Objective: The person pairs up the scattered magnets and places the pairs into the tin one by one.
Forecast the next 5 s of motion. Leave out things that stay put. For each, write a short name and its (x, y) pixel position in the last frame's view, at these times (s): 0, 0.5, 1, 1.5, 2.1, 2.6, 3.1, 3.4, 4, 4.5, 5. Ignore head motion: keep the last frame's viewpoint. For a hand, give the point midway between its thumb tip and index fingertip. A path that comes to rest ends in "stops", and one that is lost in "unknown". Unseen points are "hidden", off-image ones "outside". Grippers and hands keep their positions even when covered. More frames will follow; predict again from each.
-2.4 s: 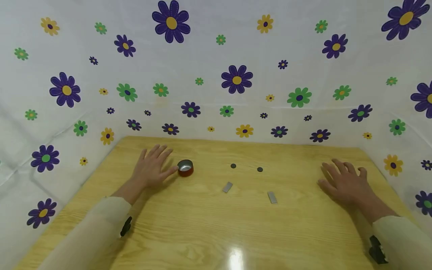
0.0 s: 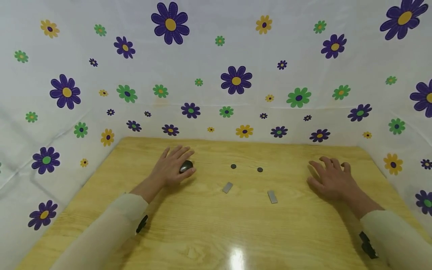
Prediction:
left hand: (189, 158) (189, 158) (194, 159) (203, 165) (207, 167) (209, 166) (211, 168) (213, 170) (218, 175) (220, 180) (220, 180)
right hand: (297, 167) (293, 167) (292, 167) (292, 167) (288, 169) (284, 168) (281, 167) (279, 168) (278, 167) (274, 169) (269, 176)

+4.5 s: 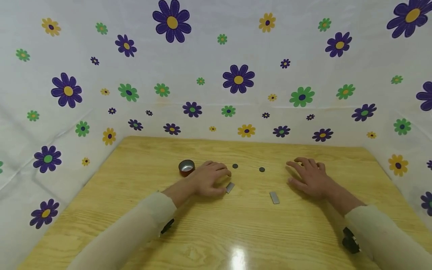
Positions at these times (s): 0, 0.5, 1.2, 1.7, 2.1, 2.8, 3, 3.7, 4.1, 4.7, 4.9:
right hand: (276, 169) (271, 176) (271, 183) (268, 187) (266, 190) (264, 192) (264, 192) (264, 190) (263, 189) stops

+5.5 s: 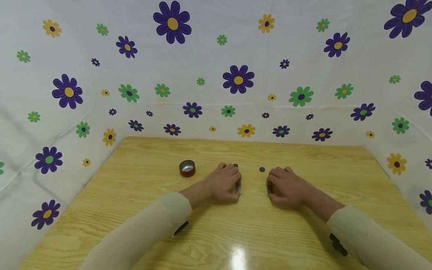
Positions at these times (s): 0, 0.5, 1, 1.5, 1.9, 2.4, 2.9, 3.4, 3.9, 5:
rectangular silver magnet: (238, 188) (239, 188) (240, 189) (241, 189) (242, 190) (242, 190) (242, 190) (242, 190) (242, 189) (248, 189)
rectangular silver magnet: (269, 190) (269, 190) (269, 190) (269, 190) (269, 191) (266, 190) (261, 188) stops
right hand: (259, 187) (259, 187) (258, 186) (258, 187) (258, 187) (256, 186) (250, 186) (251, 185) (249, 184) (248, 183)

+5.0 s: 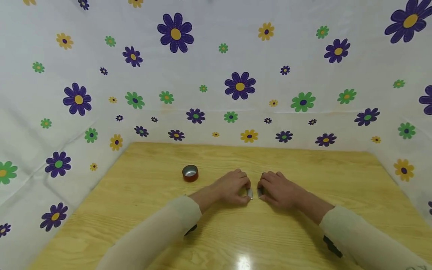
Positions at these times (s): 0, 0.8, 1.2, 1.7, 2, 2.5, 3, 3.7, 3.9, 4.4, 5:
left hand: (240, 189) (242, 189) (241, 189) (231, 182) (226, 180) (216, 174) (201, 169) (195, 167) stops
right hand: (250, 187) (247, 189) (246, 190) (247, 187) (244, 188) (245, 188) (245, 190) (245, 193) stops

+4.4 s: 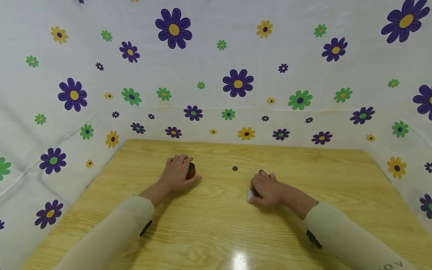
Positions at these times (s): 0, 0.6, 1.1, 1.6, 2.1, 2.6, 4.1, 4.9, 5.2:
left hand: (192, 165) (191, 166) (190, 164) (190, 165) (186, 166) (183, 168) (184, 168) (191, 170) (192, 171)
right hand: (242, 191) (241, 192) (241, 192) (238, 190) (246, 189) (241, 179) (240, 175) stops

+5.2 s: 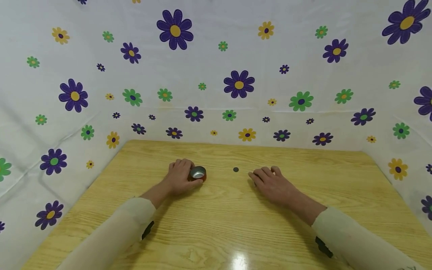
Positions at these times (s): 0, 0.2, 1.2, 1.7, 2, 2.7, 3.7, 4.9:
small round red tin: (198, 174) (200, 175) (214, 179) (219, 180) (222, 181) (225, 182) (228, 183) (236, 184)
left hand: (193, 172) (195, 173) (208, 176) (212, 178) (215, 178) (218, 179) (221, 179) (228, 181)
right hand: (244, 177) (243, 177) (242, 176) (241, 176) (241, 176) (241, 177) (234, 176) (230, 178)

